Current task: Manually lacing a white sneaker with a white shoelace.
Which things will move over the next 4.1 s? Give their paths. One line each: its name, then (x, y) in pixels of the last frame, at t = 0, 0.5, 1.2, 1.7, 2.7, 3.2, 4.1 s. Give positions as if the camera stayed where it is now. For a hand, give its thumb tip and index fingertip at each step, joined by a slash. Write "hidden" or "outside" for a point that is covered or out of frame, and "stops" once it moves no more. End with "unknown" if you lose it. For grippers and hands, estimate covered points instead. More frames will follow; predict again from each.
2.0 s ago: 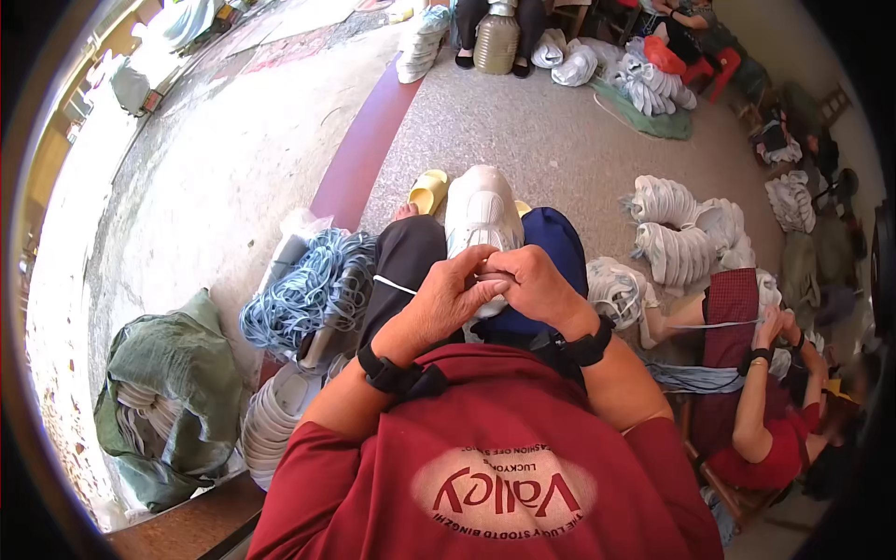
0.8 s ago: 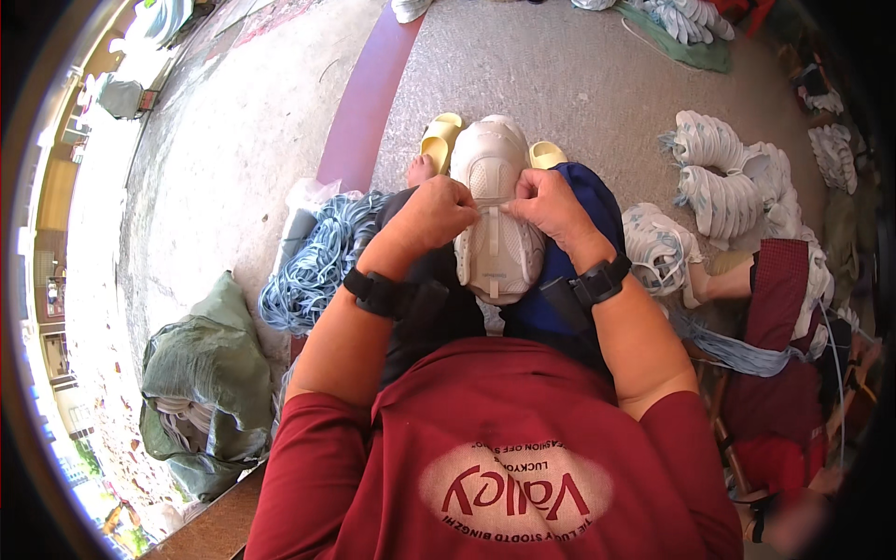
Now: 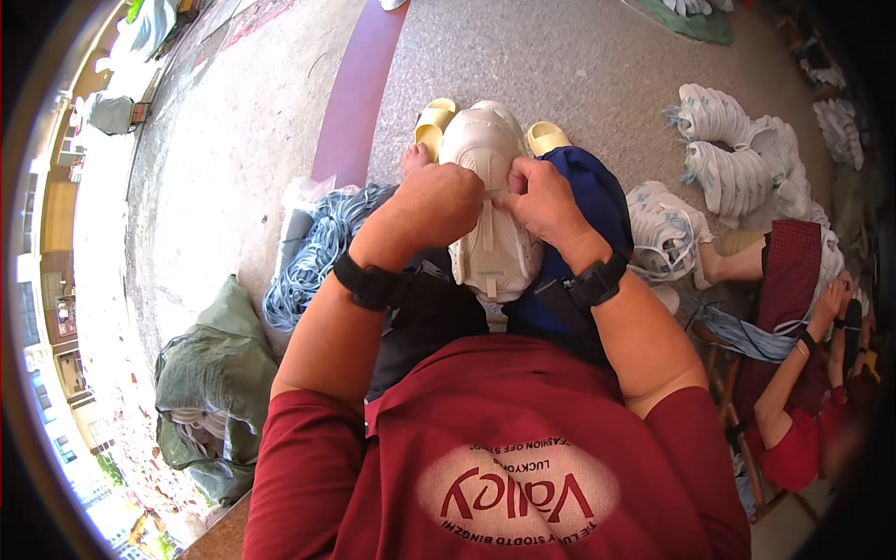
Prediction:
light blue shoelace: (490, 197) (487, 202) (494, 198) (466, 199) (485, 188) (485, 178) (487, 200)
left hand: (464, 204)/(458, 206) (462, 212)/(460, 207) (473, 214)/(467, 202) (372, 218)/(371, 205) (198, 319)/(200, 322) (238, 363)/(243, 367) (482, 246)/(492, 230)
right hand: (499, 200)/(519, 194) (507, 209)/(515, 192) (523, 197)/(528, 197) (529, 203)/(523, 196) (725, 416)/(718, 426) (674, 326)/(674, 334) (518, 186)/(523, 195)

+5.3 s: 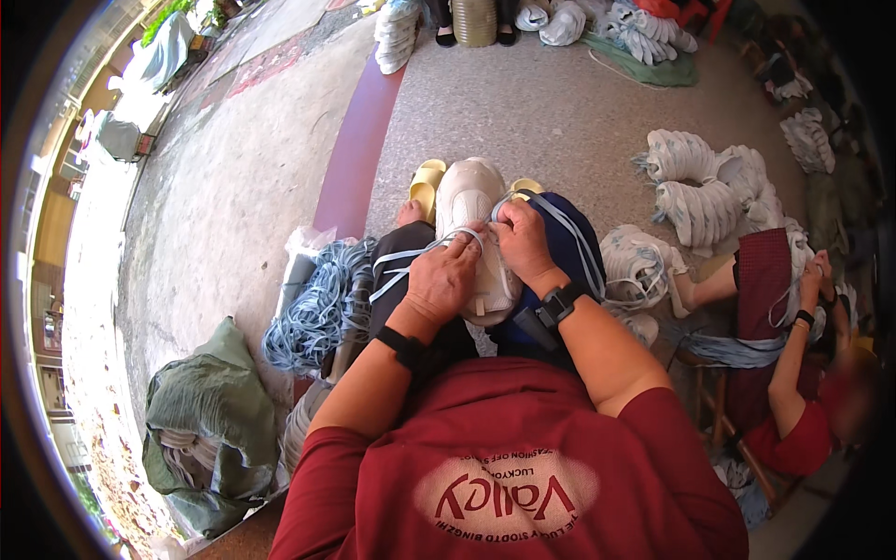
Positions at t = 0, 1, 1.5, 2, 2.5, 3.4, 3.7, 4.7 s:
light blue shoelace: (476, 231) (473, 225) (477, 221) (475, 225) (455, 237) (439, 250) (455, 224) (463, 211)
left hand: (468, 260)/(477, 242) (472, 253)/(479, 240) (477, 248)/(479, 240) (497, 324)/(485, 320) (456, 301)/(452, 296) (310, 268)/(317, 272) (452, 227)/(452, 234) (462, 212)/(456, 213)
right hand: (491, 221)/(500, 222) (499, 224)/(498, 219) (500, 223)/(499, 221) (502, 227)/(504, 221) (469, 291)/(476, 292) (480, 254)/(470, 244) (475, 242)/(466, 218) (477, 223)/(469, 207)

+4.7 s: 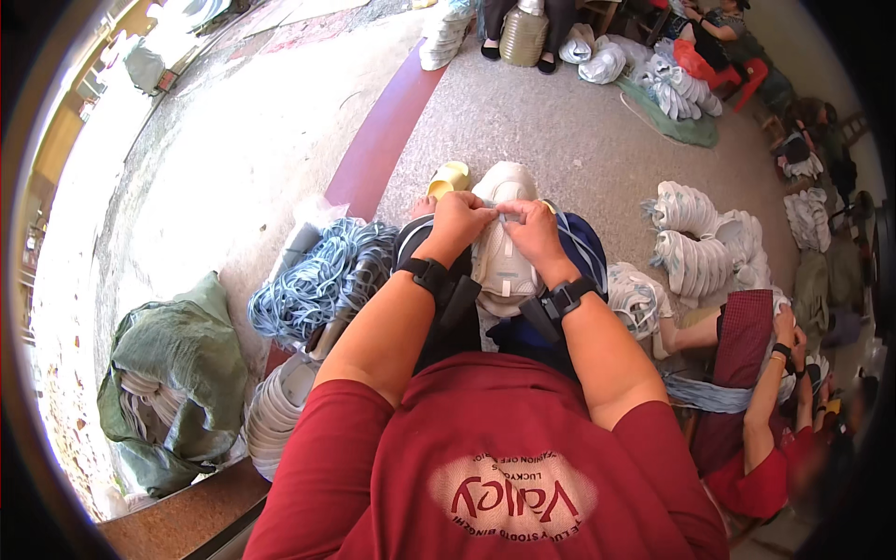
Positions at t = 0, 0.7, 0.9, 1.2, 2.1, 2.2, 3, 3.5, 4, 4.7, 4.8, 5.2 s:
white sneaker: (504, 235) (510, 241) (506, 241) (506, 239) (508, 238) (507, 240) (509, 242) (510, 242) (520, 235) (530, 271) stops
light blue shoelace: (496, 213) (507, 218) (504, 222) (498, 214) (560, 227) (560, 227) (568, 230) (542, 241) (550, 232) (525, 236) (522, 229) (523, 248)
left hand: (496, 213)/(489, 213) (487, 225)/(491, 220) (484, 228)/(487, 225) (482, 225)/(484, 221) (473, 227)/(480, 224) (476, 228)/(484, 223) (481, 231)/(484, 226) (483, 231)/(478, 227) (528, 262)/(538, 256) (526, 243)/(525, 232) (520, 237)/(519, 228) (520, 249)/(523, 243)
right hand: (507, 227)/(502, 210) (500, 224)/(501, 209) (500, 232)/(502, 212) (507, 235)/(506, 230) (491, 237)/(491, 238) (489, 241)/(491, 244) (502, 239)/(505, 240) (615, 286)/(625, 312) (620, 237)/(615, 255) (535, 223)/(522, 224) (527, 225)/(514, 228) (519, 249)/(519, 262)

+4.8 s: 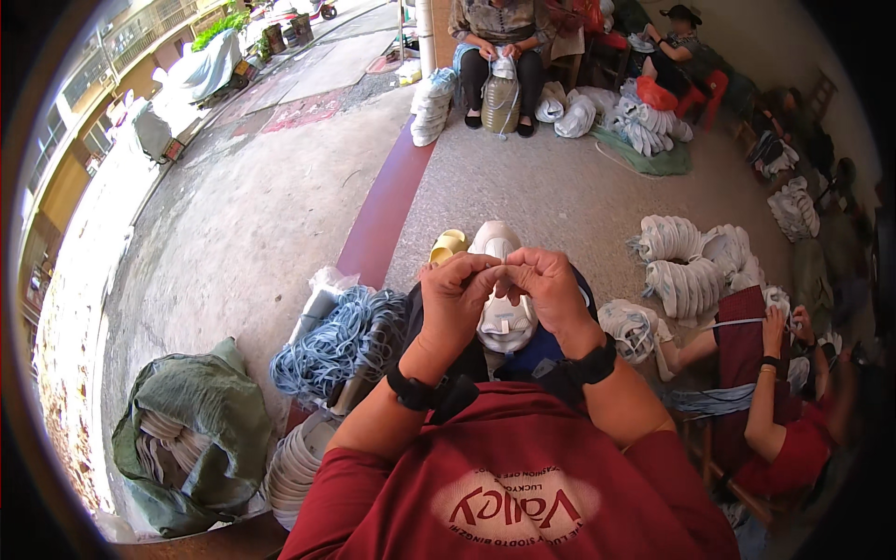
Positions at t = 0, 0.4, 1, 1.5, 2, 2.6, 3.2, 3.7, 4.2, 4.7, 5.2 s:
white sneaker: (503, 291) (503, 291) (503, 291) (503, 288) (501, 288) (502, 279) (494, 269) stops
light blue shoelace: (503, 267) (506, 284) (508, 282) (507, 275) (527, 256) (493, 337) (485, 324) (483, 323) stops
left hand: (501, 274)/(500, 267) (504, 285)/(506, 279) (504, 298)/(505, 295) (506, 314)/(504, 293) (503, 307)/(499, 283) (536, 343)/(514, 346) (530, 339)/(520, 349) (531, 336)/(519, 347) (526, 334)/(517, 345) stops
right hand: (506, 264)/(497, 268) (504, 285)/(505, 296) (500, 302)/(500, 315) (519, 256)/(520, 267) (816, 195)/(805, 191) (536, 255)/(534, 255) (517, 272)/(516, 273) (516, 281)/(514, 272) (507, 272)/(506, 276) (507, 271)/(510, 271) (501, 282)/(507, 284)

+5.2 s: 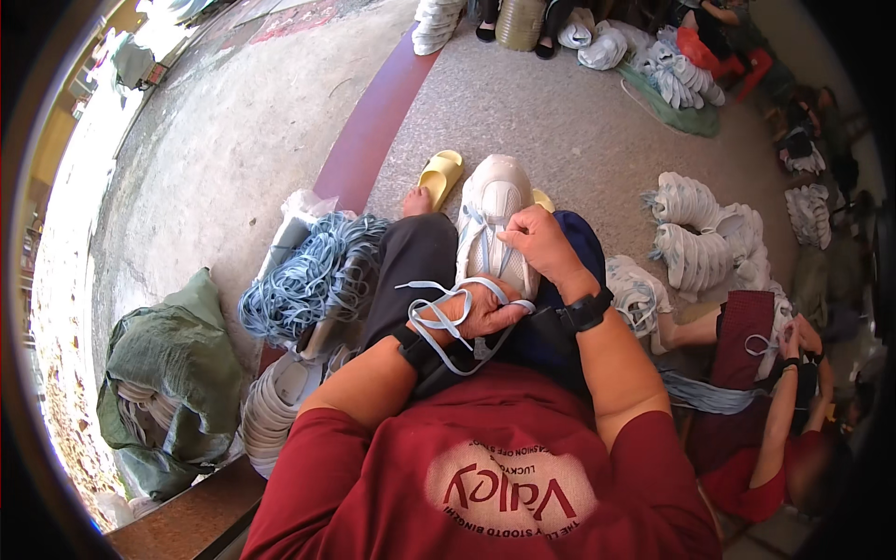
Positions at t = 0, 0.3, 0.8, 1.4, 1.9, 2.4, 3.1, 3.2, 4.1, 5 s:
light blue shoelace: (468, 283) (470, 282) (472, 283) (465, 276) (476, 286) (474, 283) (466, 295) (478, 329) (502, 298) (496, 236)
left hand: (525, 311)/(507, 316) (527, 309)/(512, 315) (528, 312)/(515, 318) (525, 308)/(506, 310) (536, 306)/(520, 307) (534, 304)/(519, 305) (536, 323)/(512, 331) (559, 377)/(515, 381) (556, 432)/(531, 405) (281, 305)/(293, 321)
right hand: (502, 235)/(509, 238) (537, 207)/(533, 216) (547, 210)/(542, 215) (489, 206)/(483, 207) (495, 215)/(500, 218) (505, 211)/(503, 197) (482, 207)/(493, 210) (489, 205)/(497, 210) (501, 278)/(499, 253) (604, 335)/(606, 342)

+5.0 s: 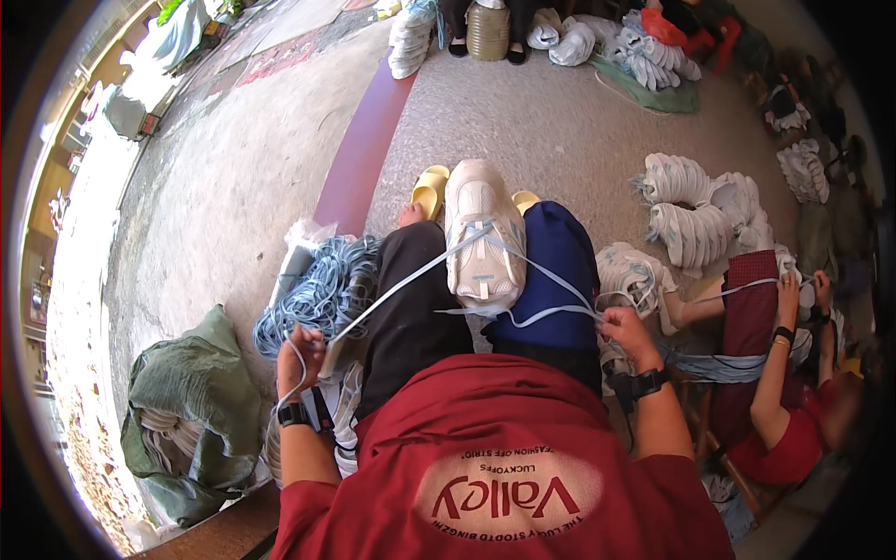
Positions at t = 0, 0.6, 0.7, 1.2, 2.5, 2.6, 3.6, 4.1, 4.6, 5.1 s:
left hand: (293, 324)/(305, 337) (461, 227)/(463, 223) (470, 230)/(471, 229) (481, 231)/(475, 225) (472, 250)/(455, 235) (471, 250)/(455, 235) (469, 244)/(458, 243) (461, 242)/(456, 245) (427, 275)/(424, 284) (455, 294)/(450, 267)
right hand: (604, 317)/(607, 324) (502, 266)/(503, 242) (497, 272)/(502, 245) (494, 269)/(499, 248) (495, 220)/(495, 215) (496, 220)/(497, 214) (510, 210)/(513, 211) (495, 220)/(512, 228) (490, 231)/(505, 218) (509, 254)/(521, 247)

